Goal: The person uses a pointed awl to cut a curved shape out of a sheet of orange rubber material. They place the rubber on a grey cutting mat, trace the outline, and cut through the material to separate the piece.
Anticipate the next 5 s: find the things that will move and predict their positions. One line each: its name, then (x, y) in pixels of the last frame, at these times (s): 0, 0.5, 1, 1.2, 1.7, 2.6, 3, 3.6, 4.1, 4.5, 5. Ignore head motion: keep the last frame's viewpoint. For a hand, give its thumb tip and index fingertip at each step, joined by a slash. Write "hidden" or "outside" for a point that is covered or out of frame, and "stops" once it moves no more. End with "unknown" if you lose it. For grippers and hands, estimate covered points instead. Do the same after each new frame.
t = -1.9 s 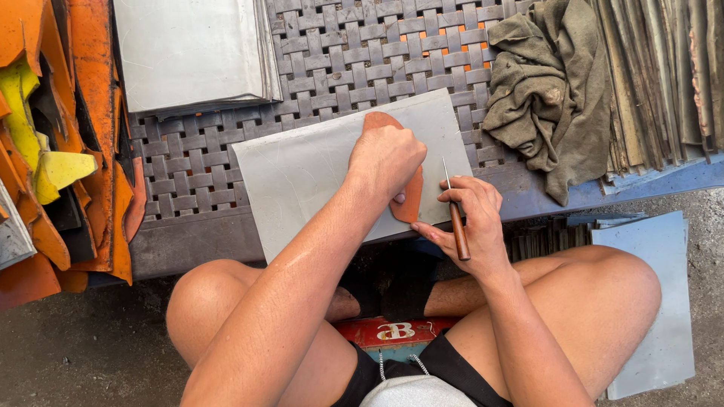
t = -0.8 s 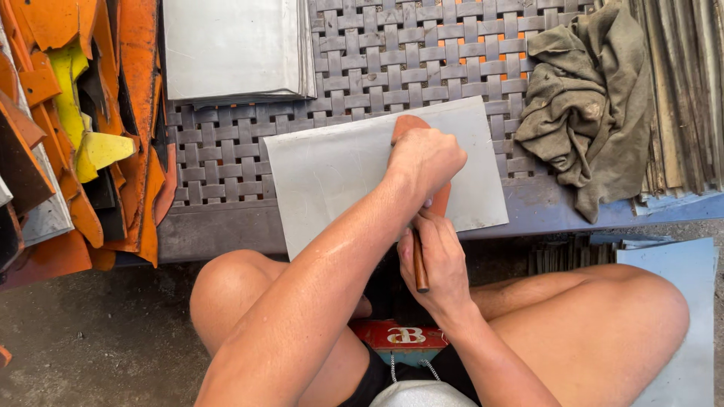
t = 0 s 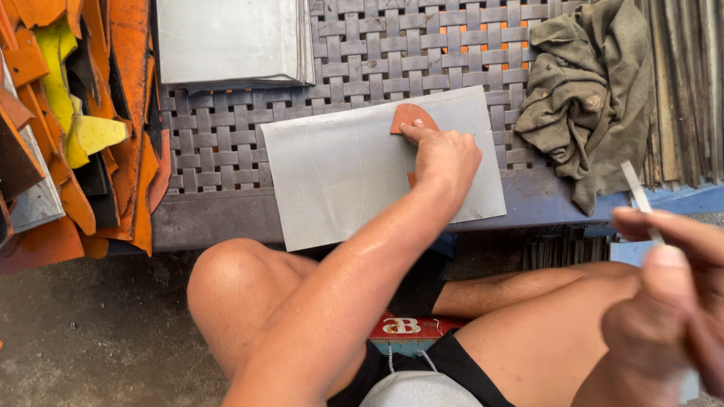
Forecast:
orange curved template: (416, 127) (422, 184) (410, 123) (432, 169) (430, 177) (439, 162) (410, 134) (368, 178) (378, 151) (376, 169) (412, 147)
wooden-handled awl: (670, 266) (428, 145) (404, 160) (429, 113) (397, 121) (393, 59) (472, 76) (477, 206) (479, 212) (500, 132) (487, 204)
grey metal sheet: (382, 167) (382, 167) (382, 167) (382, 167) (382, 167) (382, 167) (382, 167) (355, 175) (356, 176) (361, 171) (360, 167)
left hand: (426, 166)/(438, 145) (419, 182)/(439, 157) (426, 184)/(452, 161) (425, 182)/(453, 157) (426, 182)/(454, 160) (433, 166)/(455, 141) (419, 194)/(429, 157) (345, 221)/(349, 197) (342, 197)/(346, 166) (326, 196)/(341, 173) (400, 199)/(386, 140)
right hand: (622, 229)/(603, 216) (403, 148)/(418, 145) (391, 169)/(402, 165) (396, 135)/(425, 130) (384, 130)/(393, 130) (374, 82)/(400, 86) (435, 73)/(449, 71) (454, 193)/(467, 188) (461, 193)/(461, 179) (473, 141)/(495, 101) (459, 204)/(462, 169)

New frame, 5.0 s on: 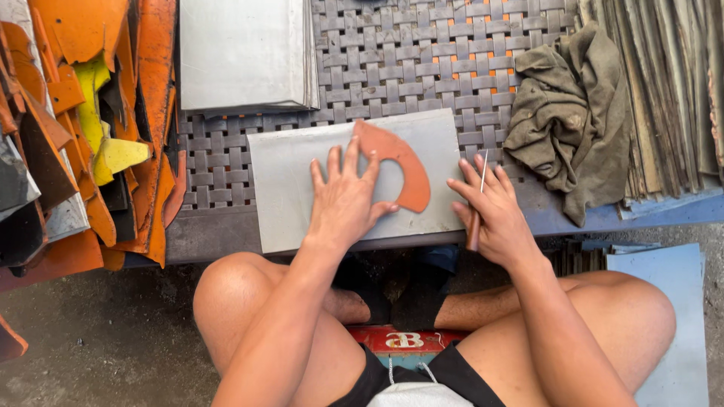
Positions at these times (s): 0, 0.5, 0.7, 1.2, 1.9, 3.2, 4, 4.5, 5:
orange curved template: (405, 161) (445, 159) (441, 168) (447, 169) (445, 167) (444, 169) (445, 168) (442, 155) (441, 149)
wooden-handled awl: (477, 210) (488, 191) (493, 204) (475, 198) (471, 196) (470, 196) (471, 197) (476, 190) (489, 119)
left hand: (396, 209)/(381, 155) (435, 217)/(422, 149) (430, 214)/(419, 142) (426, 213)/(422, 142) (427, 223)/(422, 148) (422, 231)/(422, 148) (428, 227)/(424, 146) (444, 199)/(433, 169) (431, 191)/(429, 173)
right hand: (451, 212)/(451, 179) (452, 217)/(461, 179) (453, 223)/(464, 185) (439, 235)/(449, 172) (436, 233)/(447, 170) (435, 234)/(445, 171) (435, 232)/(446, 173) (457, 202)/(466, 174) (459, 105)/(452, 117)

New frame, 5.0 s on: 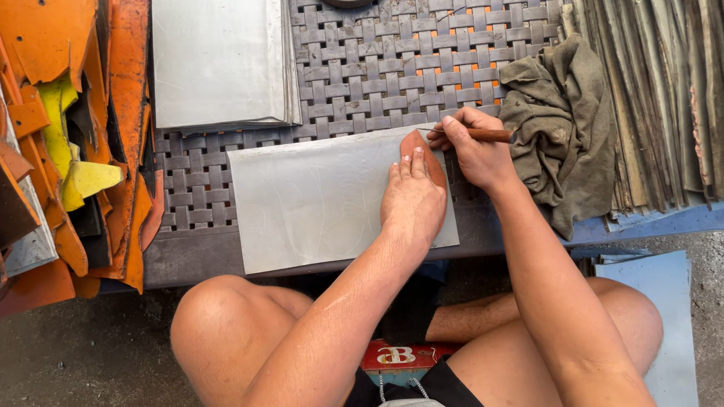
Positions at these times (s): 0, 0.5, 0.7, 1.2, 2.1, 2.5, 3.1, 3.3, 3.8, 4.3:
orange curved template: (430, 164) (431, 163) (432, 167) (434, 164) (436, 167) (433, 162) (433, 161) (434, 156) (408, 173) (412, 163)
wooden-handled awl: (477, 135) (483, 166) (486, 213) (451, 306) (508, 269) (437, 289) (441, 290) (517, 288) (438, 187) (405, 207)
left hand: (420, 208)/(418, 189) (414, 212)/(418, 190) (414, 210)/(418, 182) (415, 208)/(418, 182) (420, 207)/(420, 188) (413, 206)/(420, 192) (416, 204)/(421, 190) (417, 206)/(422, 190) (429, 214)/(442, 176) (424, 219)/(446, 176)
right hand: (446, 120)/(440, 132) (454, 153)/(449, 158) (460, 194)/(461, 195) (428, 271)/(422, 266) (479, 236)/(469, 244) (415, 259)/(416, 252) (424, 259)/(427, 262) (490, 242)/(489, 246) (407, 186)/(420, 181) (407, 211)/(413, 195)

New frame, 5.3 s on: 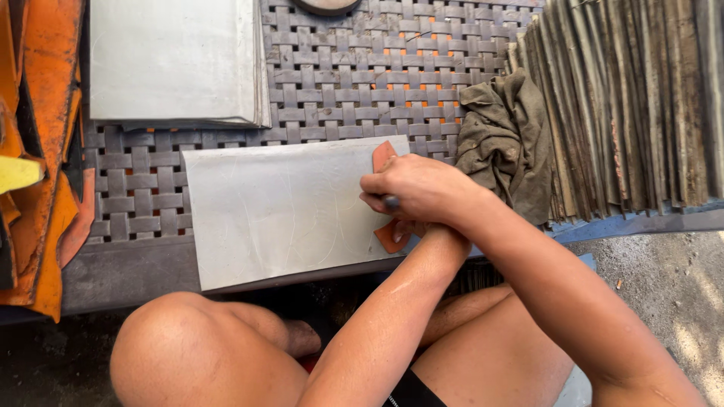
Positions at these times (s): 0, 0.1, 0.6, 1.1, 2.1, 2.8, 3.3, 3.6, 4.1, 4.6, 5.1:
orange curved template: (387, 164) (397, 221) (415, 208) (415, 202) (409, 177) (418, 195) (349, 215) (307, 196) (252, 173) (218, 201) (218, 201)
wooden-handled awl: (389, 201) (405, 190) (397, 146) (390, 115) (457, 109) (505, 97) (417, 261) (462, 242) (485, 246) (476, 308) (461, 346)
grey metal sheet: (303, 213) (303, 213) (303, 213) (303, 213) (303, 213) (303, 213) (326, 211) (369, 206) (391, 206) (386, 244) (381, 219)
left hand: (413, 237)/(452, 186) (414, 238)/(455, 186) (411, 239)/(462, 182) (398, 231)/(424, 176) (412, 227)/(420, 191) (402, 227)/(417, 184) (357, 277)/(342, 214) (346, 258)/(292, 187) (286, 229)/(254, 164) (346, 289)/(296, 251) (307, 298)/(273, 278)
right hand: (374, 199)/(387, 195) (375, 192)/(401, 189) (376, 157)/(395, 165) (369, 120)/(394, 135) (422, 103)/(425, 130) (460, 95)/(480, 112) (400, 252)/(421, 247) (436, 241)/(458, 239) (453, 245)/(480, 241) (452, 283)/(465, 287) (420, 306)/(441, 318)

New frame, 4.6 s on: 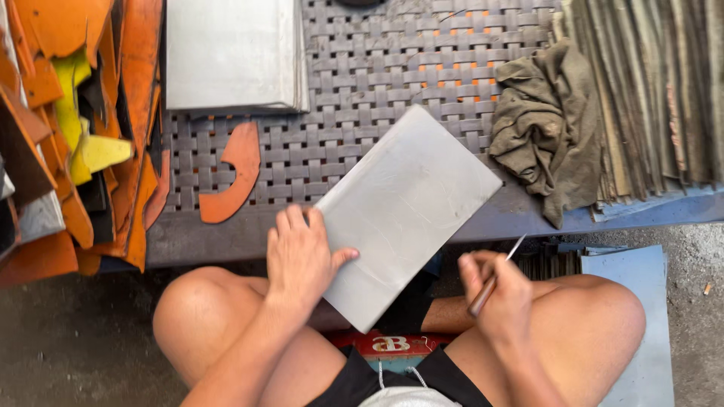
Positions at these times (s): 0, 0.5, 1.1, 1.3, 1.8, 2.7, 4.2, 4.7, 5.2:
wooden-handled awl: (490, 283) (460, 307) (310, 89) (315, 78) (316, 61) (324, 63) outside (425, 323) (451, 253)
grey metal sheet: (398, 215) (369, 178) (236, 26) (242, 24) (243, 24) (250, 18) (236, 0) stops
grey metal sheet: hidden hidden hidden hidden hidden hidden (611, 53) (379, 240) (405, 174)
left hand: (357, 254)/(311, 216) (315, 253)/(288, 236) (228, 86)/(177, 66) (231, 82)/(181, 66) (232, 80)/(181, 67) (239, 80)/(185, 58) unknown
right hand: (465, 257)/(479, 261) (422, 268)/(443, 280) (286, 81)/(306, 39) (290, 69)/(310, 26) (293, 52)/(309, 53) (303, 58)/(320, 60) outside (415, 291)/(395, 276) (430, 240)/(426, 215)

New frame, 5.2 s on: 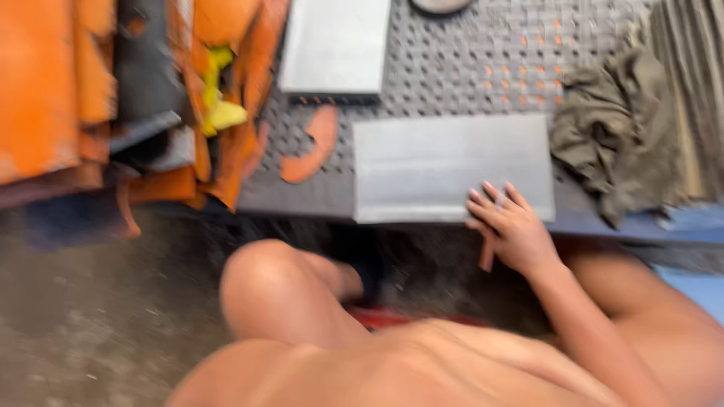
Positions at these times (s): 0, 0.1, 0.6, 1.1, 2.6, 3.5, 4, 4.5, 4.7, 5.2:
orange curved template: (321, 147) (321, 147) (319, 140) (316, 142) (307, 160) (338, 164) (415, 164) (427, 167) (428, 162) (428, 161)
wooden-handled awl: (491, 237) (489, 226) (489, 240) (486, 230) (504, 222) (562, 73) (495, 162) (454, 180) stops
grey metal sheet: (452, 167) (452, 157) (451, 174) (452, 164) (434, 167) (458, 167) (481, 164) (499, 158) (492, 156) (490, 152)
olive green rag: (613, 130) (613, 130) (613, 130) (613, 130) (613, 130) (589, 7) (558, 4) stops
left hand: outside outside (329, 191)/(300, 153) (325, 183)/(300, 171) (321, 175)/(299, 168) (348, 183)/(325, 176) (429, 182)/(399, 175) (412, 190)/(406, 149) (416, 184)/(409, 144) (416, 184)/(409, 144)
right hand: (472, 225)/(470, 201) (472, 216)/(472, 199) (466, 226)/(473, 212) (468, 213)/(474, 203) (474, 218)/(500, 186) (549, 70)/(556, 49) (482, 147)/(487, 131) (428, 196)/(436, 153) (423, 204)/(430, 151) (422, 208)/(428, 153)

